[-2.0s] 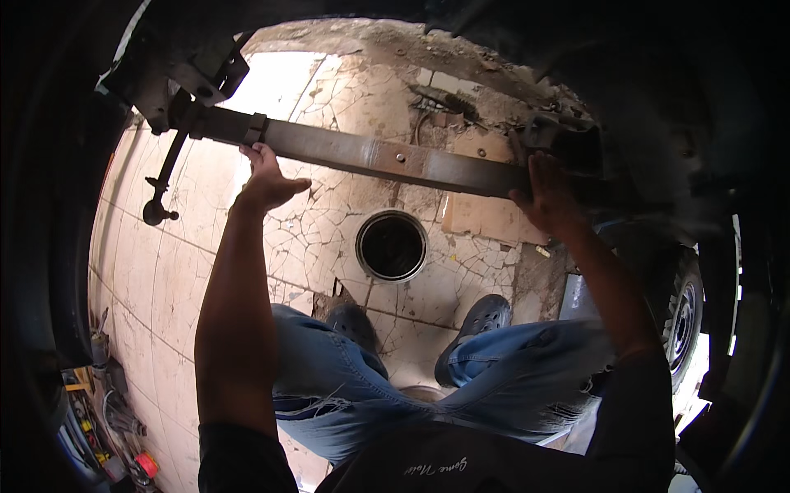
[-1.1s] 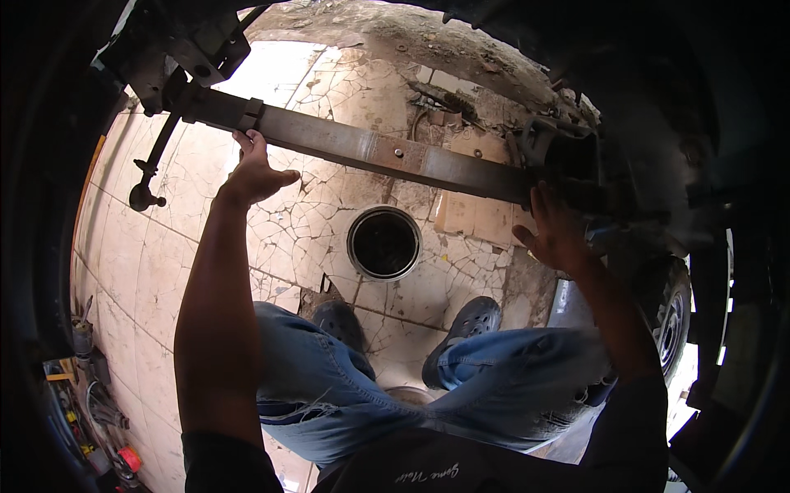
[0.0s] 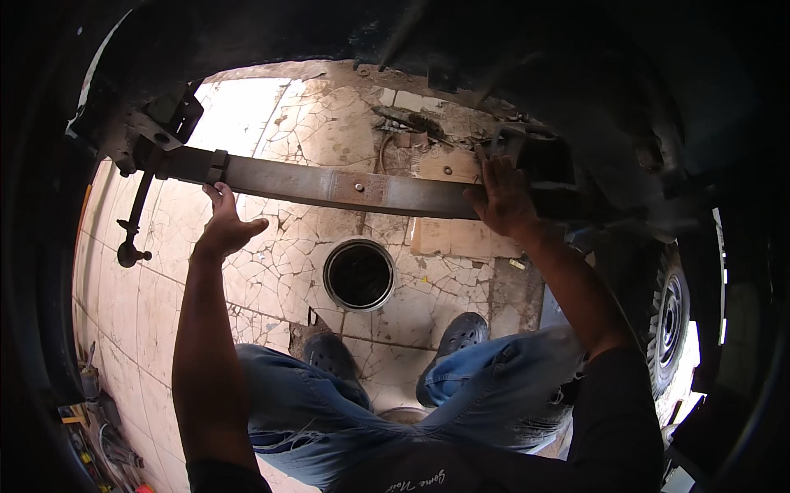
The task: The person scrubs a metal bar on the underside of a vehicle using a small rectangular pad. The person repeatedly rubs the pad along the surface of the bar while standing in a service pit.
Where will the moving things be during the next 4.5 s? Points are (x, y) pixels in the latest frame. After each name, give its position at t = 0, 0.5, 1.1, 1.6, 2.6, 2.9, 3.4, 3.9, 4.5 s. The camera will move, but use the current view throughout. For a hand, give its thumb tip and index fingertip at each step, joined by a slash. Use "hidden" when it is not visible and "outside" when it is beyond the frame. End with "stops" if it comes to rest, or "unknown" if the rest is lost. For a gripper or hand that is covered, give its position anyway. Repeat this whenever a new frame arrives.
small dark rectangular sanding pad: (496, 180) (501, 183) (497, 184) (481, 184) (484, 193) (489, 190) (483, 196) (485, 185) (496, 190)
right hand: (467, 195)/(488, 160) (470, 199)/(490, 162) (463, 202)/(484, 162) (449, 200)/(467, 163) (448, 208)/(468, 171) (456, 201)/(477, 164) (446, 221)/(461, 178) (453, 203)/(466, 163) (473, 203)/(494, 168)

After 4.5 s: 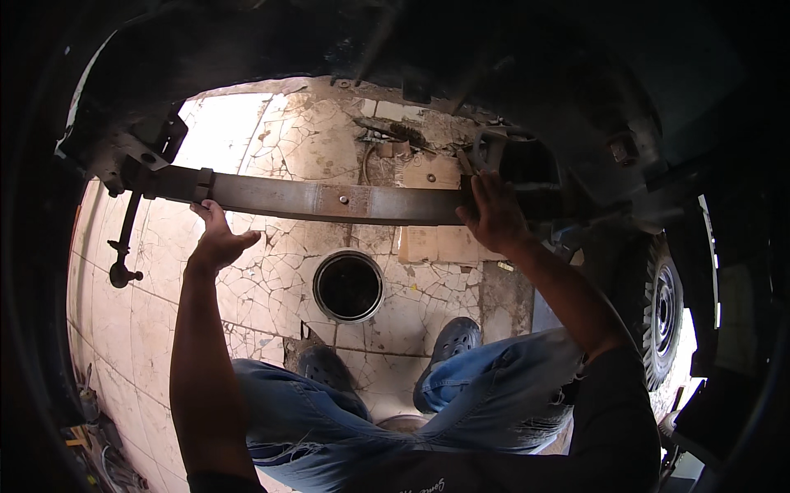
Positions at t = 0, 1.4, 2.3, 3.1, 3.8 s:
small dark rectangular sanding pad: (481, 194) (499, 196) (503, 202) (502, 198) (487, 212)
right hand: (459, 208)/(478, 172) (470, 209)/(494, 172) (472, 231)/(498, 188) (471, 222)/(500, 178) (473, 243)/(486, 195)

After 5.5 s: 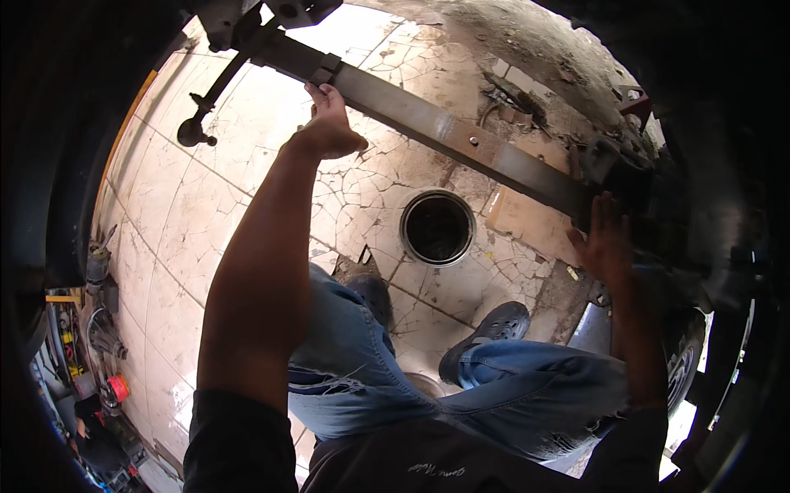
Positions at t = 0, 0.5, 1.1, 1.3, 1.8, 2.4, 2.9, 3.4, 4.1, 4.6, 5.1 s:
small dark rectangular sanding pad: (601, 212) (598, 215) (598, 200) (603, 210) (606, 214) (600, 195) (601, 197) (595, 195) (597, 205) (586, 200) (590, 199)
left hand: (365, 146)/(315, 88) (370, 133)/(324, 83) (373, 137)/(321, 81) (373, 137)/(320, 83) (369, 136)/(317, 82) (362, 134)/(312, 84) (362, 137)/(311, 86) (365, 136)/(312, 85) (356, 135)/(313, 86) (336, 125)/(304, 82) (340, 132)/(305, 86)
right hand: (572, 230)/(601, 195) (567, 231)/(596, 195) (577, 216)/(601, 185) (577, 225)/(603, 192) (575, 223)/(602, 190) (569, 206)/(603, 178) (565, 208)/(600, 177) (560, 210)/(593, 177) (560, 220)/(591, 183) (552, 219)/(583, 185) (555, 210)/(588, 177)

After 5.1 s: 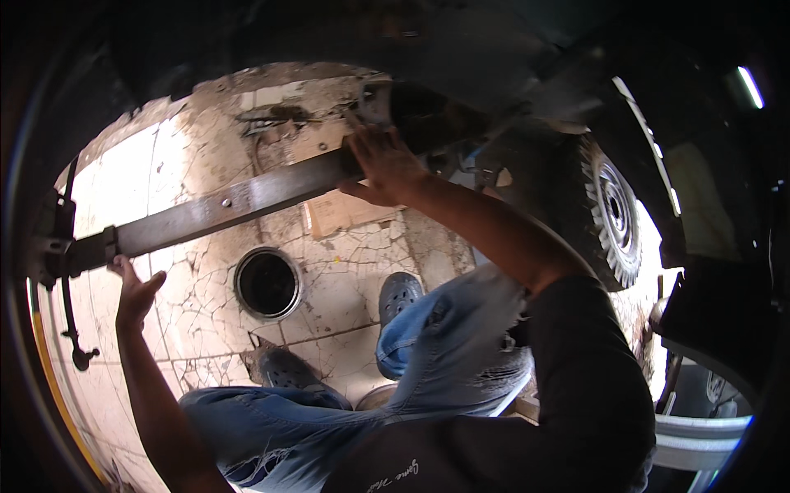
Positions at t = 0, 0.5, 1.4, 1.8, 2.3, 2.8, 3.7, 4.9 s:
small dark rectangular sanding pad: (368, 150) (370, 156) (376, 161) (255, 237) (124, 243) (130, 220) (145, 222) (159, 219)
left hand: (159, 273)/(118, 257) (164, 271)/(118, 258) (169, 285)/(129, 264) (206, 270)/(219, 250) (130, 256)/(123, 250) (134, 210)/(123, 195) (165, 251)/(146, 209) (166, 247)/(161, 204)
right hand: (342, 189)/(354, 135) (354, 199)/(362, 145) (376, 187)/(370, 157) (259, 201)/(254, 207) (287, 198)/(281, 160) (317, 208)/(304, 149) (317, 212)/(303, 148) (398, 173)/(390, 128)

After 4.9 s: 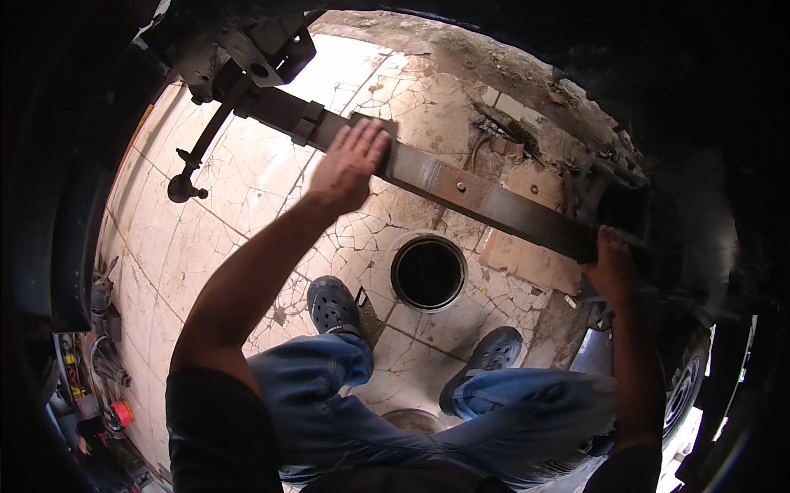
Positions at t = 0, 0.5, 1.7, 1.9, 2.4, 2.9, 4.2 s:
small dark rectangular sanding pad: (372, 141) (376, 147) (373, 152) (394, 163) (370, 152) (382, 151) (413, 167)
left hand: (360, 168)/(383, 130) (367, 179)/(390, 138) (362, 184)/(385, 139) (373, 189)/(401, 149) (351, 180)/(374, 142) (366, 174)/(390, 131) (387, 181)/(421, 148)

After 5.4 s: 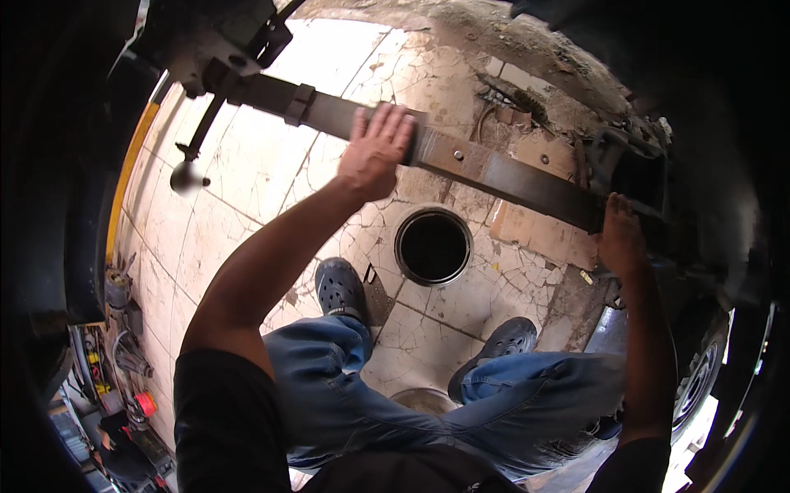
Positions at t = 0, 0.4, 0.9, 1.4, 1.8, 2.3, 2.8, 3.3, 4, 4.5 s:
small dark rectangular sanding pad: (397, 136) (425, 144) (368, 122) (388, 131) (380, 123) (400, 131) (400, 136) (356, 116) (351, 112) (390, 132)
left hand: (383, 162)/(405, 114) (413, 170)/(435, 123) (362, 155)/(375, 107) (387, 164)/(395, 113) (382, 163)/(387, 106) (405, 179)/(406, 113) (402, 186)/(410, 126) (363, 150)/(369, 99) (351, 140)/(361, 89) (387, 171)/(399, 112)

